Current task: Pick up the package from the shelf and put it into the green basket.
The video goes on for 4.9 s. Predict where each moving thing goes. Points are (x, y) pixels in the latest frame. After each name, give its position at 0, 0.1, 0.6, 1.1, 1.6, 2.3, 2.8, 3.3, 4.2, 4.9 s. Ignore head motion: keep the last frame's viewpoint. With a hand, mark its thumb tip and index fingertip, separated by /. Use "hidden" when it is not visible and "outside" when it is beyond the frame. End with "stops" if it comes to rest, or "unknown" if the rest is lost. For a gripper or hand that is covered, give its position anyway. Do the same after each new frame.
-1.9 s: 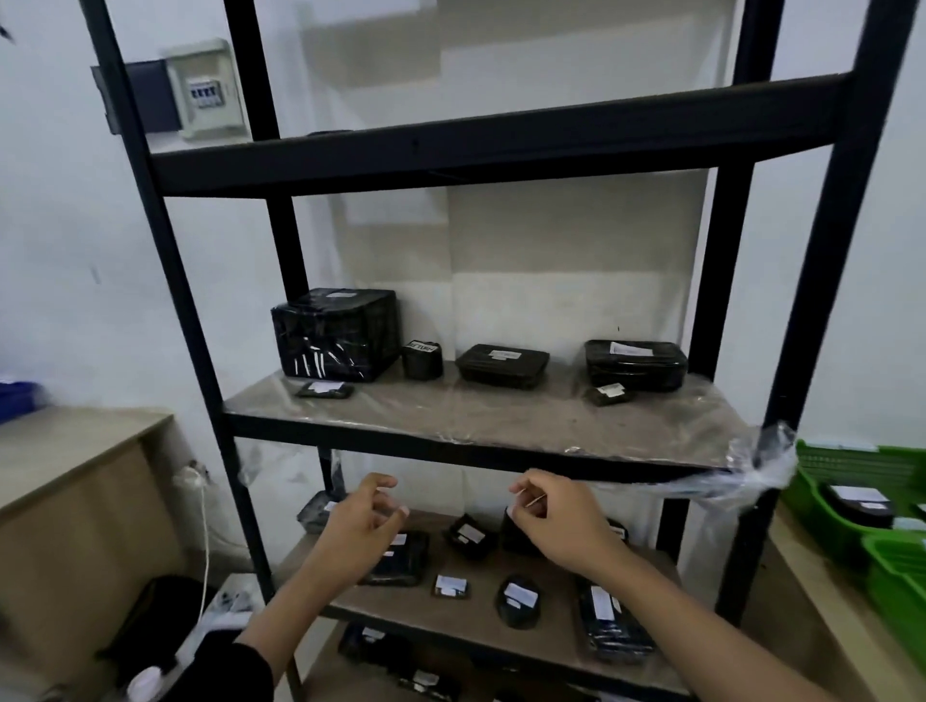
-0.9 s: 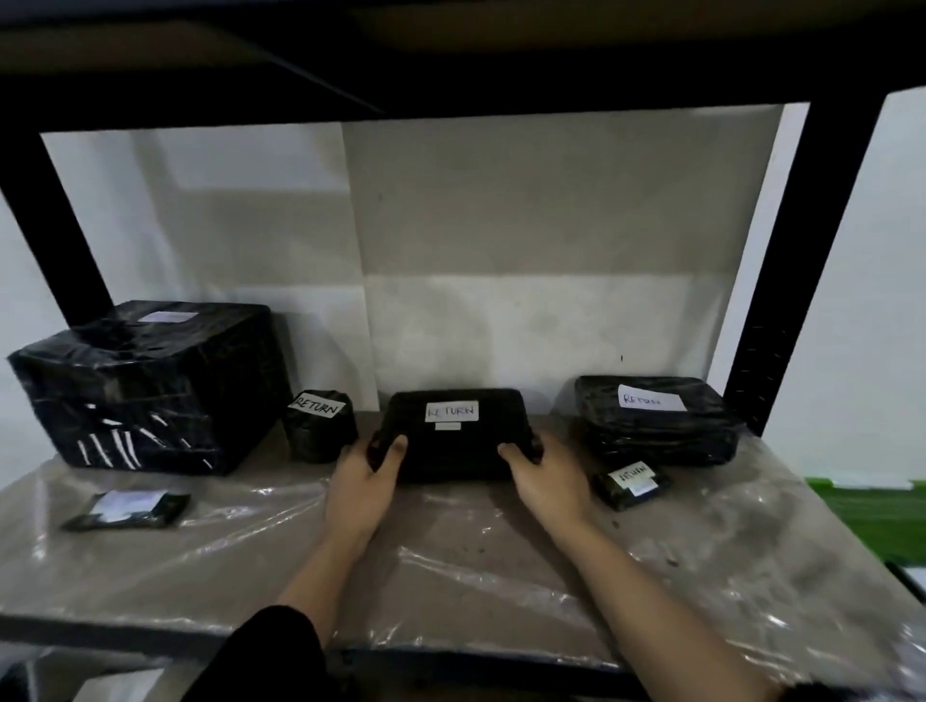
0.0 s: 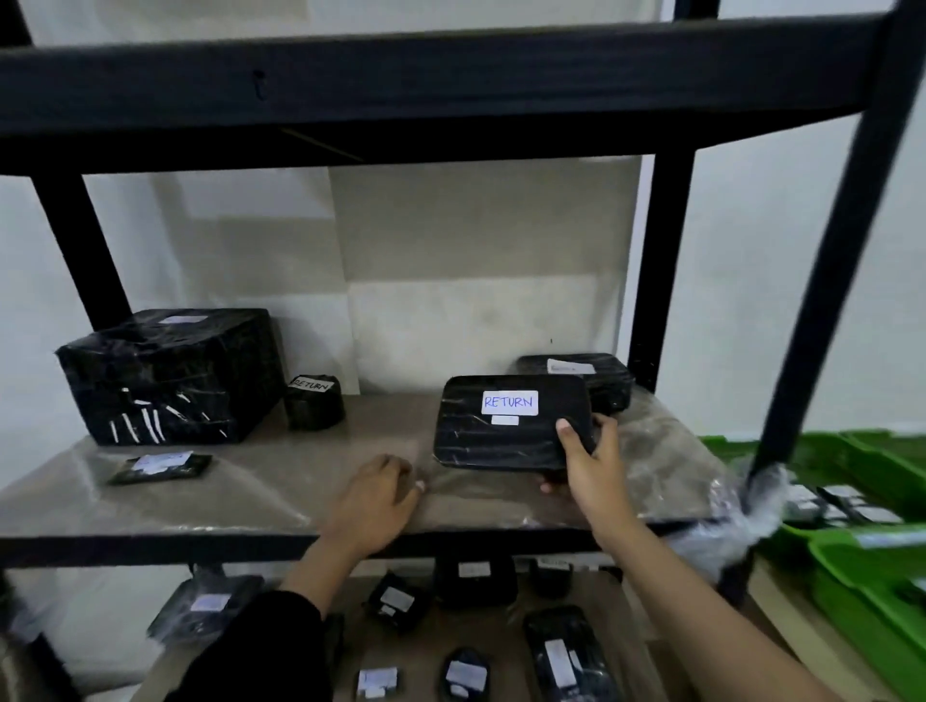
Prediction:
matte black rectangular package with RETURN label: (514, 423) (537, 444) (836, 599) outside outside outside outside outside outside outside
left hand: (421, 479)/(411, 464) (428, 502)/(418, 485) (630, 625)/(606, 574) outside outside outside outside outside outside outside
right hand: (561, 420)/(577, 415) (589, 445)/(607, 442) outside outside outside outside outside outside outside outside

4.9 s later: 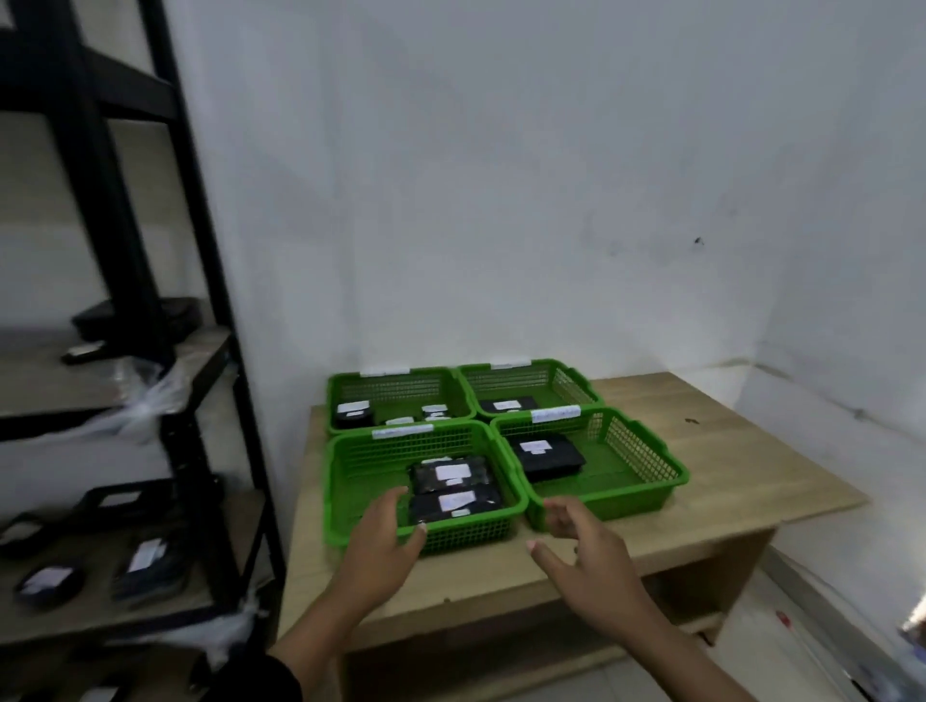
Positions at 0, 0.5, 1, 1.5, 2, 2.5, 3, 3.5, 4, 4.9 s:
small black packet with yellowish RETURN label: (87, 352) (87, 352) (87, 352) (87, 352) (92, 353) (39, 340) (10, 341) (53, 383) (254, 480) (425, 406)
left hand: (423, 516)/(404, 478) outside outside outside outside outside outside (22, 382)/(32, 380) (193, 470)/(221, 461) (356, 398)/(342, 386)
right hand: (524, 539)/(537, 499) (123, 516)/(152, 468) outside (36, 351)/(45, 337) (73, 362)/(105, 349) (49, 361)/(38, 321) (7, 367)/(13, 321) (66, 385)/(69, 365) (265, 480)/(268, 475) (435, 407)/(441, 404)

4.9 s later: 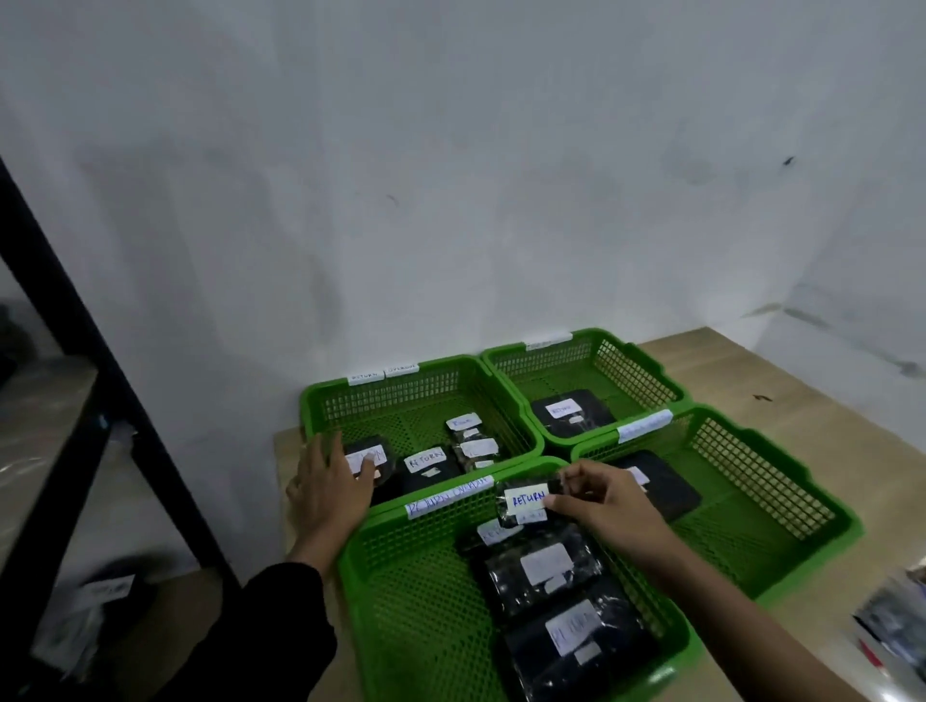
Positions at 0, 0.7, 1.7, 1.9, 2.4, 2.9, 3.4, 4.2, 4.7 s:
small black packet with yellowish RETURN label: (528, 502) (386, 435) hidden hidden hidden hidden hidden hidden hidden
left hand: (366, 453)/(333, 429) (368, 454)/(339, 437) (373, 450)/(336, 433) (354, 437)/(321, 410) (284, 489)/(261, 440) unknown
right hand: (546, 502)/(565, 504) (388, 433)/(397, 427) (420, 415)/(425, 403) (431, 406)/(432, 388) (382, 516)/(379, 461) unknown

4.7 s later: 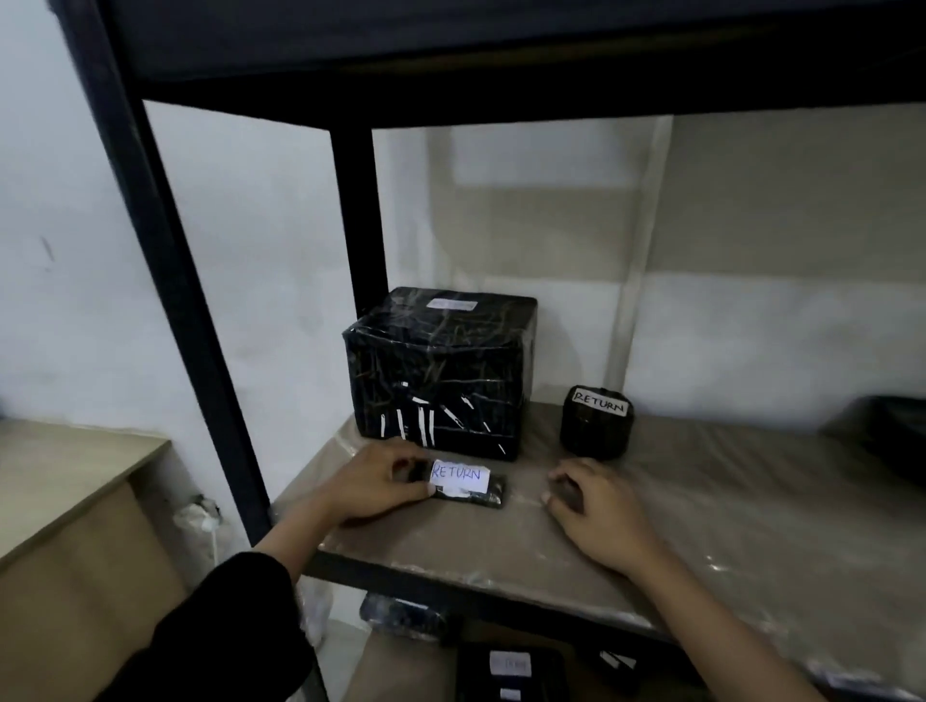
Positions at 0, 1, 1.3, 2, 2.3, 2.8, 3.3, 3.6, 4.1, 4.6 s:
thin flat black packet with RETURN label: (462, 481) (541, 492) (823, 565) hidden hidden hidden outside outside outside outside
left hand: (444, 488)/(439, 456) (490, 517)/(494, 474) (679, 551)/(671, 523) outside outside outside outside outside outside outside
right hand: (545, 495)/(549, 477) (568, 494)/(578, 522) (883, 564)/(904, 581) unknown

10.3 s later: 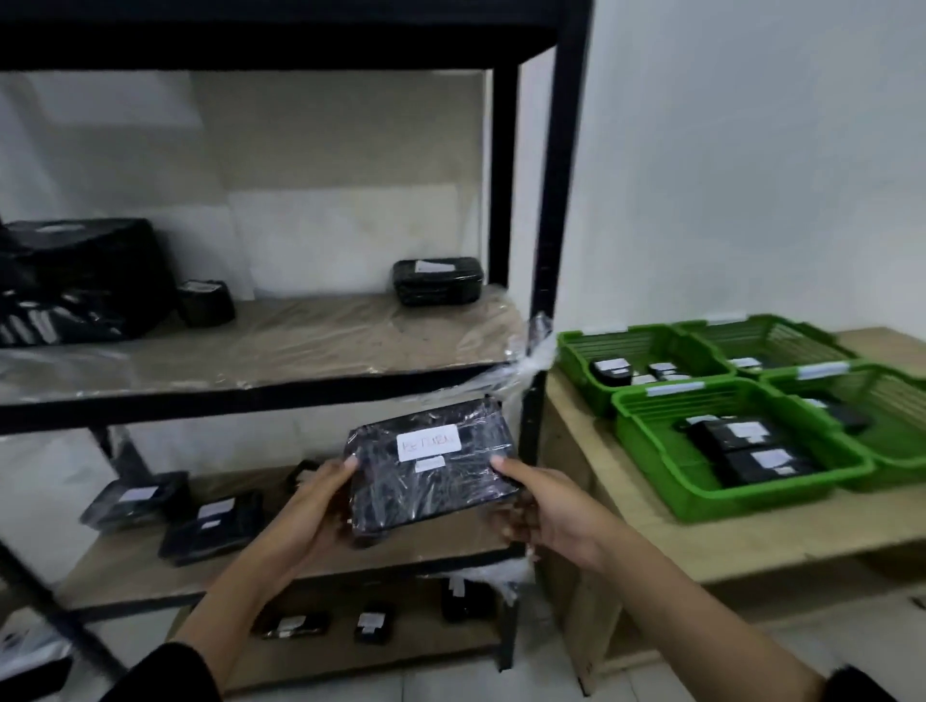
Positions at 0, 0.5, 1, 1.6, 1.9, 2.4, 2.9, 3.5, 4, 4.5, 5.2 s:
glossy plastic-wrapped black package with RETURN label: (433, 463) (787, 428) outside outside outside (906, 429) (873, 444) (874, 439) stops
left hand: (357, 463)/(375, 464) (657, 401)/(671, 411) (821, 412)/(826, 419) (823, 412)/(787, 393) (815, 412)/(788, 392) (817, 409)/(794, 389) (833, 425)/(819, 416) (840, 420)/(813, 412) (832, 365)/(805, 349) (844, 445)/(812, 417) (484, 562)/(464, 523)
right hand: (484, 464)/(484, 474) (878, 439)/(852, 464) outside outside outside outside (911, 444)/(884, 418) (905, 443)/(883, 412) outside/(921, 349) outside (617, 543)/(615, 498)

